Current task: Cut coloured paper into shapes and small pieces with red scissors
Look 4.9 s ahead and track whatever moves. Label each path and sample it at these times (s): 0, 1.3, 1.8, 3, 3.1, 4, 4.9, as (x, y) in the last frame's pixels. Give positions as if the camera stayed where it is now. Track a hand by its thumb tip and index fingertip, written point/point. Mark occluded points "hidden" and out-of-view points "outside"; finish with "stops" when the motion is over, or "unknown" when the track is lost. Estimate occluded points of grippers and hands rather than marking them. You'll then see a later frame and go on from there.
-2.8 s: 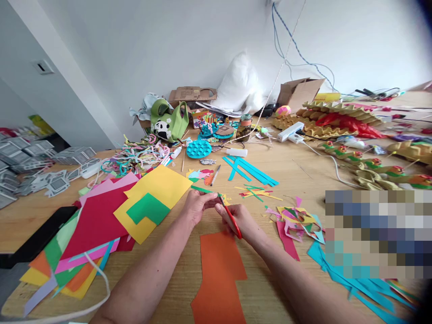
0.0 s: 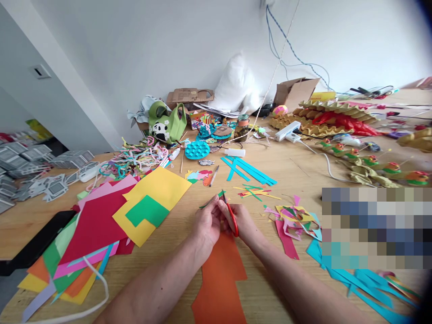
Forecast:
left hand: (219, 195)/(220, 198) (202, 191)/(213, 196) (220, 195)/(220, 197) (219, 197)/(220, 201) (219, 198)/(220, 201) (221, 199)/(220, 200) (213, 200)/(211, 199)
right hand: (217, 201)/(223, 222) (218, 199)/(224, 220) (214, 202)/(223, 222) (213, 203)/(224, 224) (214, 203)/(224, 224) (215, 202)/(226, 222) (210, 210)/(225, 229)

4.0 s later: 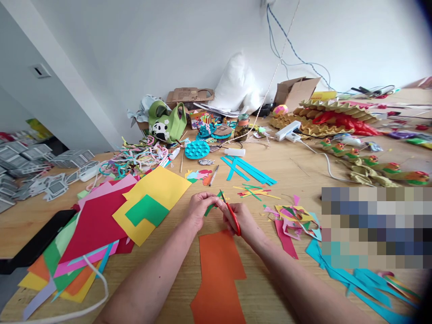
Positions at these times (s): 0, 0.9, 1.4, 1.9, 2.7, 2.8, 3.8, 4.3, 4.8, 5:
green paper strip: (213, 203) (212, 201) (212, 202) (212, 201) (212, 200) (213, 199) (219, 195) stops
left hand: (220, 199)/(219, 199) (213, 200)/(210, 199) (213, 201)/(210, 200) (213, 202)/(210, 201) (212, 200)/(210, 199) (212, 199)/(210, 199) (220, 198)/(218, 199) stops
right hand: (215, 201)/(225, 221) (209, 209)/(225, 228) (210, 210)/(225, 229) (209, 211)/(225, 229) (211, 210)/(227, 227) (211, 209)/(226, 227) (214, 202)/(222, 224) stops

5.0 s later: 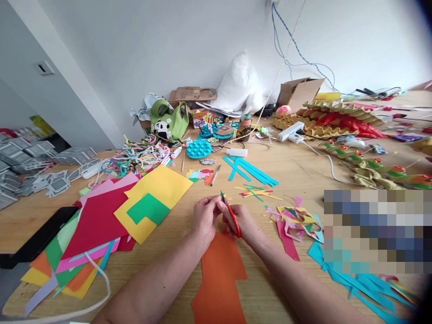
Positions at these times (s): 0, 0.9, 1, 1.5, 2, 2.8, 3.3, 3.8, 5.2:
right hand: (216, 202)/(225, 222) (215, 202)/(226, 223) (214, 204)/(227, 224) (212, 208)/(227, 227) (211, 210)/(227, 228) (212, 210)/(228, 228) (212, 210)/(229, 226) (215, 203)/(225, 223) (215, 204)/(225, 223)

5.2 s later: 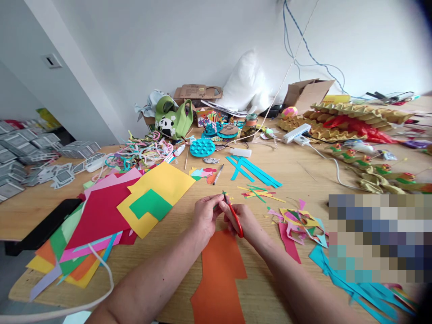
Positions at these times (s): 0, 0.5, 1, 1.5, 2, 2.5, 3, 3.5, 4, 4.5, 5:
green paper strip: (223, 193) (224, 193) (223, 192) (218, 197) (218, 198) (218, 199) (218, 198) (219, 199) (218, 198) (217, 198) (219, 204)
left hand: (224, 197)/(224, 198) (225, 197)/(224, 199) (222, 196)/(221, 195) (217, 198)/(215, 197) (218, 199)/(216, 198) (217, 200)/(215, 198) (217, 200)/(215, 198) (217, 200)/(215, 198) (217, 200)/(215, 198) (218, 200)/(215, 198) (220, 203)/(217, 204)
right hand: (217, 202)/(227, 222) (219, 201)/(228, 221) (220, 200)/(230, 221) (214, 207)/(229, 225) (214, 209)/(229, 227) (213, 211)/(228, 228) (213, 210)/(229, 228) (214, 210)/(229, 228) (213, 210)/(230, 227) (214, 210)/(230, 228) (219, 202)/(229, 225)

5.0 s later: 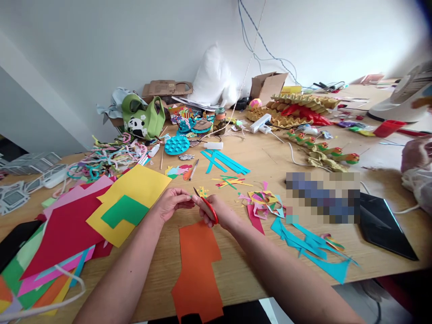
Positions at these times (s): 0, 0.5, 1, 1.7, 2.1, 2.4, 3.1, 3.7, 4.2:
right hand: (190, 197)/(202, 216) (194, 192)/(201, 214) (192, 194)/(199, 217) (190, 196)/(197, 216) (186, 203)/(199, 219) stops

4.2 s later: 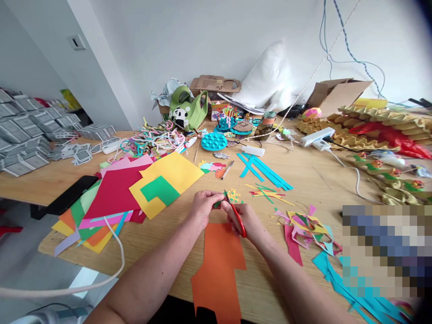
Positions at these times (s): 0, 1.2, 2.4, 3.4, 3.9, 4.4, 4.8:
green paper strip: (221, 199) (223, 193) (222, 196) (222, 196) (222, 195) (224, 193) (225, 189)

